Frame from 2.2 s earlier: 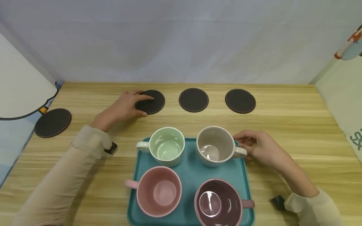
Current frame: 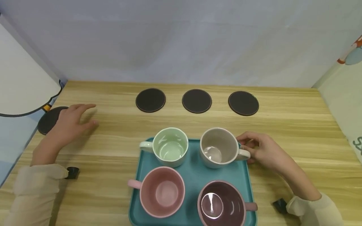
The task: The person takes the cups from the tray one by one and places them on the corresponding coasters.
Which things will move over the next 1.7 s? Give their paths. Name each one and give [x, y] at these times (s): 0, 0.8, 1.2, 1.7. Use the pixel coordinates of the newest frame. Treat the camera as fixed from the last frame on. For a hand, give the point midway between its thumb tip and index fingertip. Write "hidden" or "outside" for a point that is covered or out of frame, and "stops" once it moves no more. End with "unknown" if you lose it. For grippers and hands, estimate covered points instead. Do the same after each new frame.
round black coaster: [54, 120] [58, 118] [58, 118] [66, 120]
left hand: [100, 113] [70, 114] [71, 115] [74, 121]

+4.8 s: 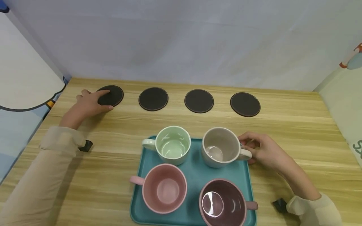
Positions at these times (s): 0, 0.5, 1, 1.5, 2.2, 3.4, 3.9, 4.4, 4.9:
light green mug: [173, 145] [173, 145] [173, 145] [173, 145] [173, 145] [174, 143] [157, 124] [120, 95] [105, 83]
left hand: [111, 99] [107, 106] [111, 117] [134, 132] [149, 143] [150, 151] [136, 136] [106, 116] [96, 101]

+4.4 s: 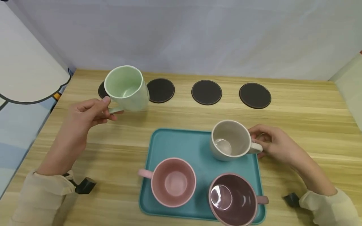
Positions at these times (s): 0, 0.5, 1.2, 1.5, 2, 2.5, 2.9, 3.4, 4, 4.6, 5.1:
light green mug: [127, 88] [110, 75] [106, 76] stops
left hand: [113, 109] [102, 94] [101, 91] [101, 91] [101, 92] [102, 92] [100, 92] [100, 93] [106, 101] [126, 127] [137, 151]

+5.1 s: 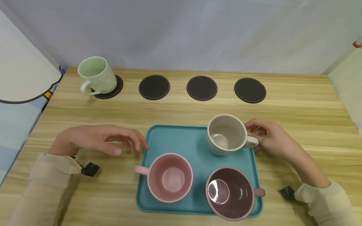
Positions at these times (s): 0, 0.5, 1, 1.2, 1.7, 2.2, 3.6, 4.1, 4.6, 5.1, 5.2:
pink mug: [170, 178] [170, 178] [171, 178] [171, 176] [169, 172] [166, 142] [149, 75] stops
left hand: [132, 148] [138, 165] [137, 170] [140, 166] [141, 159] [138, 139] [138, 90] [143, 85] stops

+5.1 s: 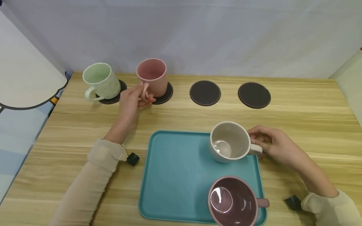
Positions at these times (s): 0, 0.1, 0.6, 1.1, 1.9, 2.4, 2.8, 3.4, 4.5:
beige mug: [230, 142] [230, 142] [230, 142] [230, 142] [230, 142] [230, 142] [231, 142] [230, 141] [263, 80]
left hand: [147, 91] [147, 92] [146, 93] [146, 93] [141, 116] [155, 134] [156, 137] stops
right hand: [242, 138] [242, 138] [242, 138] [243, 138] [247, 132] [246, 142] [246, 150] [251, 150] [268, 107]

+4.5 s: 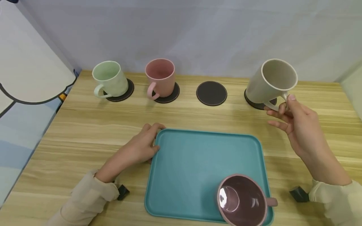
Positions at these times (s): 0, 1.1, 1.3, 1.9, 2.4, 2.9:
right hand: [276, 108] [269, 102] [268, 103] [264, 106] [265, 105] [269, 121]

